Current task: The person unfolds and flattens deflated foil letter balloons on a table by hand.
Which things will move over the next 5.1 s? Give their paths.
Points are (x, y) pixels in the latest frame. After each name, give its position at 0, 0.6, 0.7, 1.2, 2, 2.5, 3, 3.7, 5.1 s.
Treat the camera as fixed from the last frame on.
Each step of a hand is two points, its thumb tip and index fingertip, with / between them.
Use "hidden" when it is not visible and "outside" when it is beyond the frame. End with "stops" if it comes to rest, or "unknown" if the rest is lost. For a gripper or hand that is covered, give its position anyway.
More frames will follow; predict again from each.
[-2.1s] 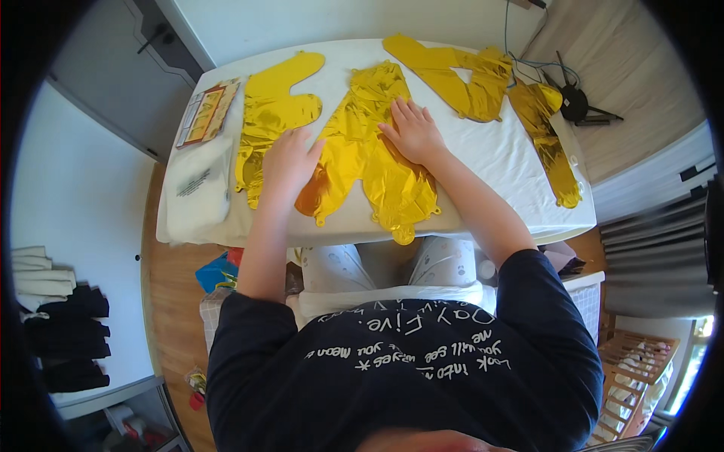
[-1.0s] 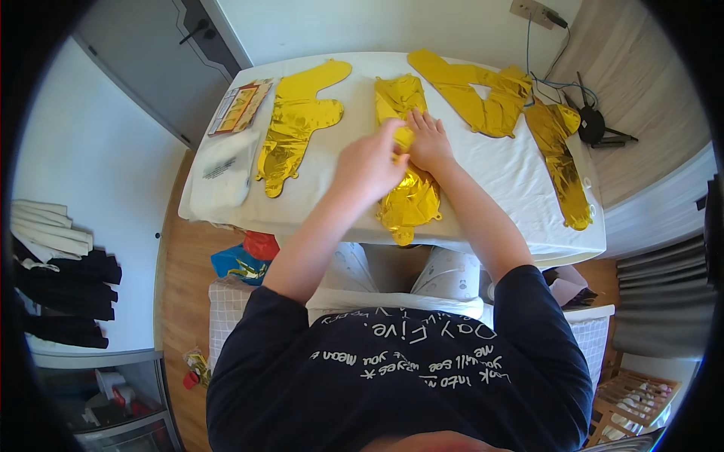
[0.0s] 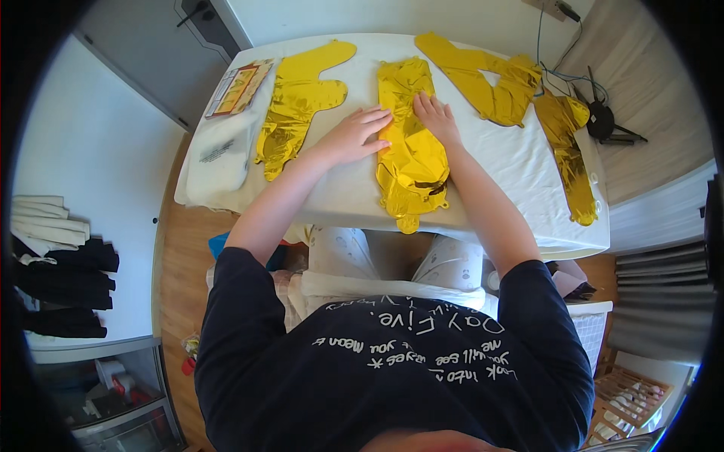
gold foil letter balloon: (409, 142) (409, 132) (409, 130) (404, 124) (402, 129) (400, 129) (399, 127) (402, 126) (388, 129)
left hand: (386, 144)/(391, 115) (386, 128)/(393, 106) (386, 119)/(392, 97) (381, 123)/(384, 92) (381, 122)/(382, 96) (385, 130)/(388, 96) (376, 121)/(375, 88) (383, 125)/(385, 94) (370, 127)/(372, 101)
right hand: (418, 117)/(416, 97) (411, 117)/(410, 91) (409, 120)/(412, 89) (401, 116)/(405, 84) (401, 117)/(403, 89) (409, 110)/(403, 87) (409, 109)/(404, 88) (410, 109)/(406, 88) (406, 111)/(408, 106)

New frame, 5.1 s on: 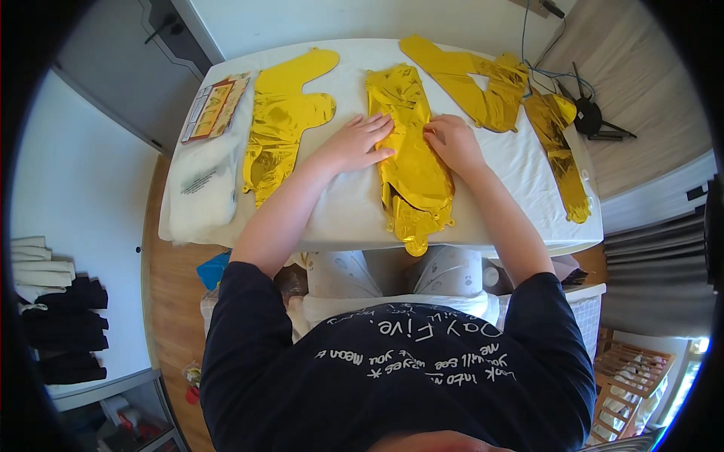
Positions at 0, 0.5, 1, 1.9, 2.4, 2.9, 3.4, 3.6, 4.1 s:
right hand: (430, 134)/(430, 128) (421, 137)/(422, 133) (376, 197)/(387, 178) (395, 184)/(395, 167) (397, 183)/(397, 166) (398, 181)/(400, 165) (399, 185)/(399, 164) (397, 186)/(397, 164) (392, 189)/(396, 167)

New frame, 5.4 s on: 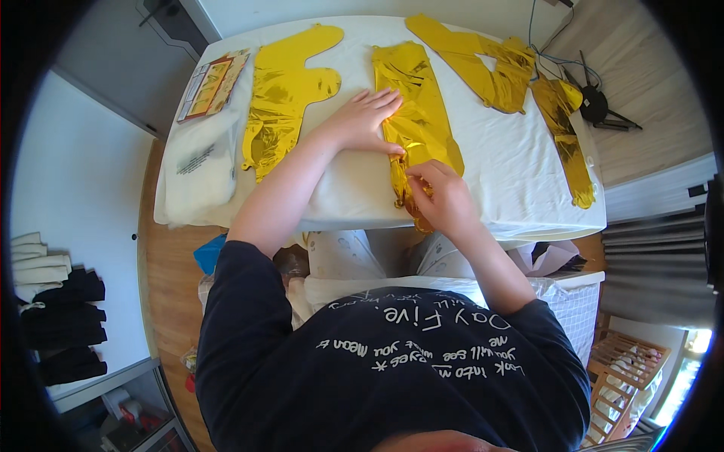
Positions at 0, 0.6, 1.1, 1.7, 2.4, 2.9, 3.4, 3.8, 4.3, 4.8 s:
gold foil letter balloon: (417, 131) (416, 132) (417, 134) (417, 133) (422, 131) (421, 129) (421, 127) (416, 129) (423, 134) (442, 141)
right hand: (413, 185)/(410, 173) (418, 197)/(408, 185) (414, 205)/(402, 192) (417, 197)/(403, 181) (431, 189)/(415, 178) (428, 129)/(434, 106) (418, 140)/(434, 109) (420, 140)/(431, 109) (426, 144)/(438, 112) (439, 159)/(457, 119)

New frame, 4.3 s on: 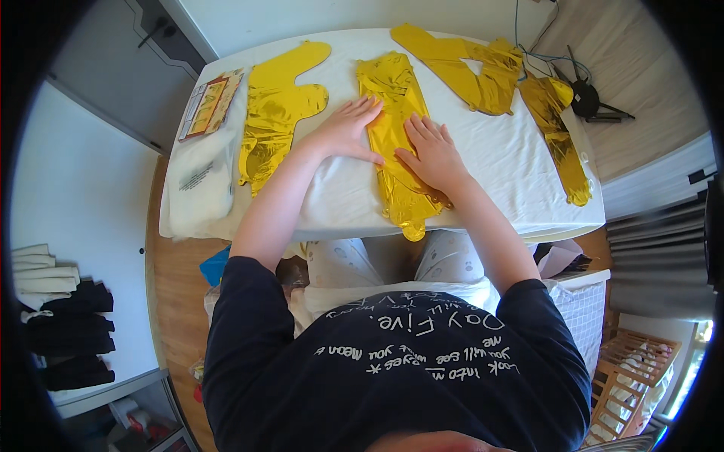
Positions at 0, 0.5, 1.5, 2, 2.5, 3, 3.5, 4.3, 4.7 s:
gold foil letter balloon: (396, 142) (413, 147) (411, 148) (410, 137) (410, 144) (409, 142) (406, 143) (407, 141) (401, 137)
left hand: (380, 163)/(379, 101) (391, 173)/(396, 103) (383, 126)/(383, 97) (380, 140)/(380, 85) (385, 157)/(387, 95) (384, 154)/(391, 91) (389, 156)/(392, 111) (394, 129)/(388, 107) (389, 119)/(381, 89)
right hand: (399, 152)/(410, 120) (411, 165)/(427, 125) unknown

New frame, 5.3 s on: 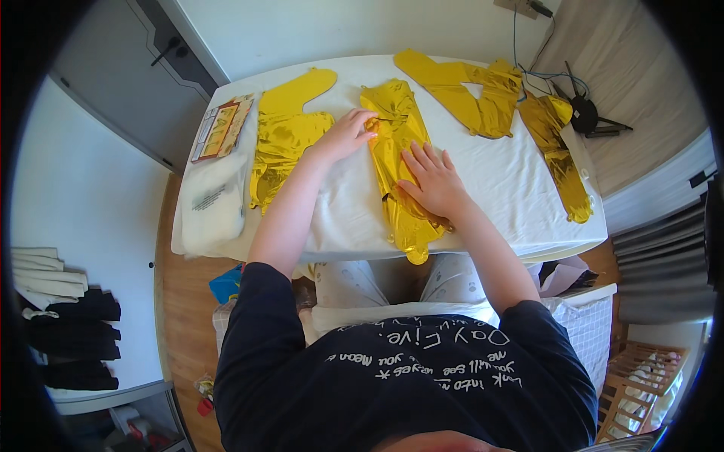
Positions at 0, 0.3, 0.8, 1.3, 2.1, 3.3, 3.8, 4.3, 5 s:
gold foil letter balloon: (399, 165) (402, 161) (400, 166) (402, 163) (381, 168) (386, 167) (386, 162) stops
left hand: (372, 133)/(374, 115) (375, 129)/(379, 111) (382, 180)/(377, 127) (387, 179)/(382, 127) unknown

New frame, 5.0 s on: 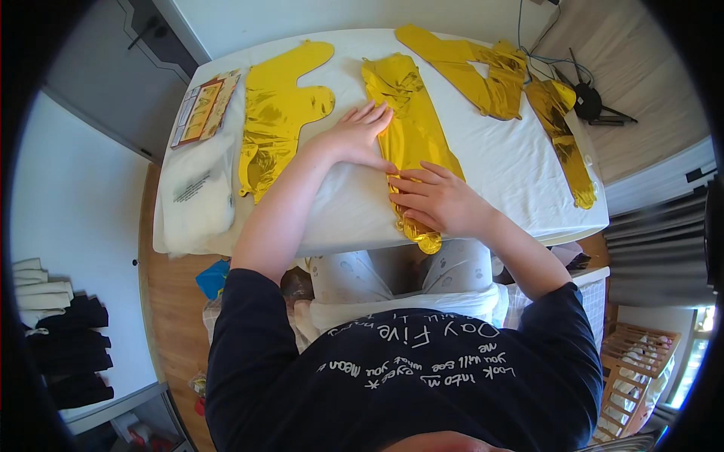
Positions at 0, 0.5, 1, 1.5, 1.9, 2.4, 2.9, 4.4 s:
gold foil letter balloon: (415, 144) (414, 144) (424, 151) (420, 151) (418, 146) (400, 144) (397, 144) (409, 151)
left hand: (391, 174)/(387, 109) (389, 174)/(387, 106) (394, 170)/(393, 109) (393, 174)/(393, 111) (392, 170)/(390, 106) (375, 177)/(378, 111) (373, 178)/(377, 110) unknown
right hand: (409, 218)/(396, 197) (403, 221)/(390, 202) (480, 361)/(463, 382) (465, 378)/(430, 396) (460, 378)/(450, 396) (361, 102)/(355, 100) (356, 87)/(352, 82) (448, 174)/(458, 161)

